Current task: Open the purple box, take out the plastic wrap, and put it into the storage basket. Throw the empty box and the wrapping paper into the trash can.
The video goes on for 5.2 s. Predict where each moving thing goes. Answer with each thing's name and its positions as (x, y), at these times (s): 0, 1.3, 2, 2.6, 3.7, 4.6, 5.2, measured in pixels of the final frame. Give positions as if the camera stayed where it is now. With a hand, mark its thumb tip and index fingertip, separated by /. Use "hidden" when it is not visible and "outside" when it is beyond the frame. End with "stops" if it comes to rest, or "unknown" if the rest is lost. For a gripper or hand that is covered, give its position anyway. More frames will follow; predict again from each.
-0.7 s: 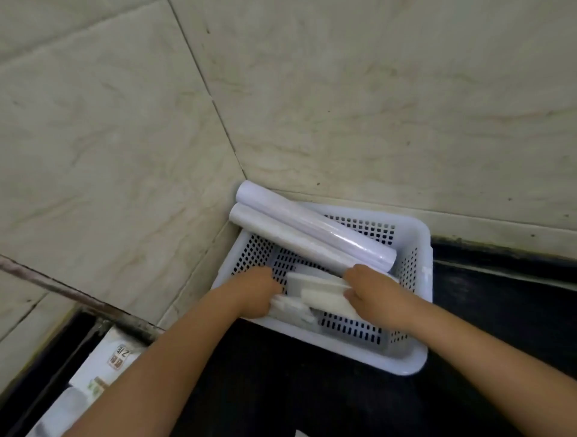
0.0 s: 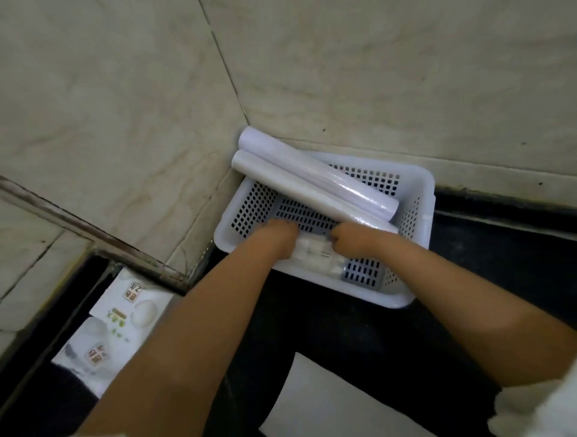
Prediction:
small white plastic wrap rolls: (314, 253) (296, 238) (296, 238) hidden hidden hidden hidden
white sheet of paper: (334, 407) outside outside hidden hidden hidden hidden
left hand: (280, 243)/(287, 227) outside outside unknown
right hand: (336, 242)/(331, 247) outside outside unknown

